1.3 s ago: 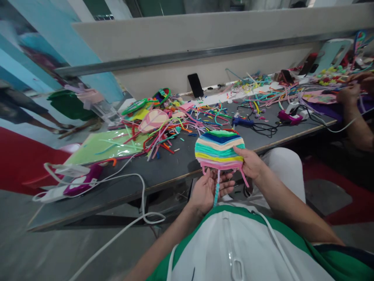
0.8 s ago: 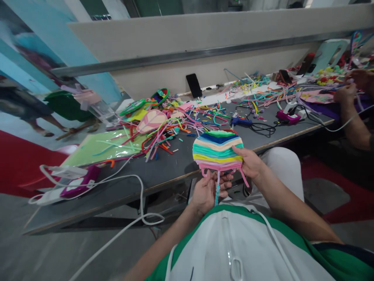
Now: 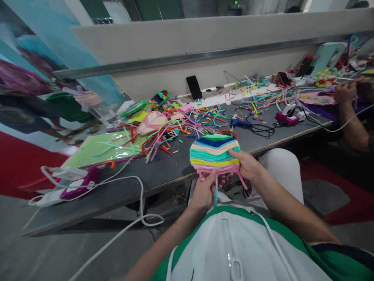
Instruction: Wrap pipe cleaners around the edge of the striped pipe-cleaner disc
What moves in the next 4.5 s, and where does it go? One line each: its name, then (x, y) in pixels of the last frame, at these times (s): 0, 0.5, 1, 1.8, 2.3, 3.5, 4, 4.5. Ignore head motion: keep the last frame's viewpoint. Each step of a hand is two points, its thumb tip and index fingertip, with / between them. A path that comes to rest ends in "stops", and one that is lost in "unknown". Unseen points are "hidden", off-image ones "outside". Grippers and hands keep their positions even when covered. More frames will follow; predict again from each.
striped pipe-cleaner disc with handle: (215, 154) (201, 150) (209, 152) (207, 150) (209, 151) (214, 147) (216, 147) (218, 145)
left hand: (215, 169)/(220, 173) (204, 165)/(207, 171) (210, 165)/(212, 171) (210, 165)/(212, 170) (212, 166)/(214, 171) (214, 173)/(214, 169) (219, 176)/(221, 172) (215, 174)/(220, 173)
right hand: (228, 150)/(220, 149) (226, 165)/(223, 163) (227, 166)/(227, 166) (230, 164)/(225, 162) (231, 167)/(226, 164) (230, 155)/(228, 156) (232, 153)/(231, 157) (232, 150)/(229, 152)

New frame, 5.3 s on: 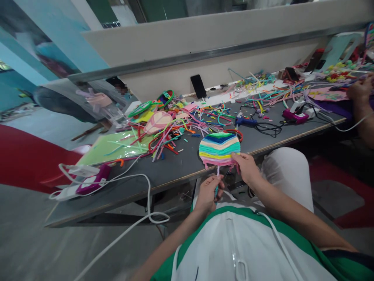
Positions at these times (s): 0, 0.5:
right hand: (232, 153)/(231, 158) (240, 162)/(240, 162)

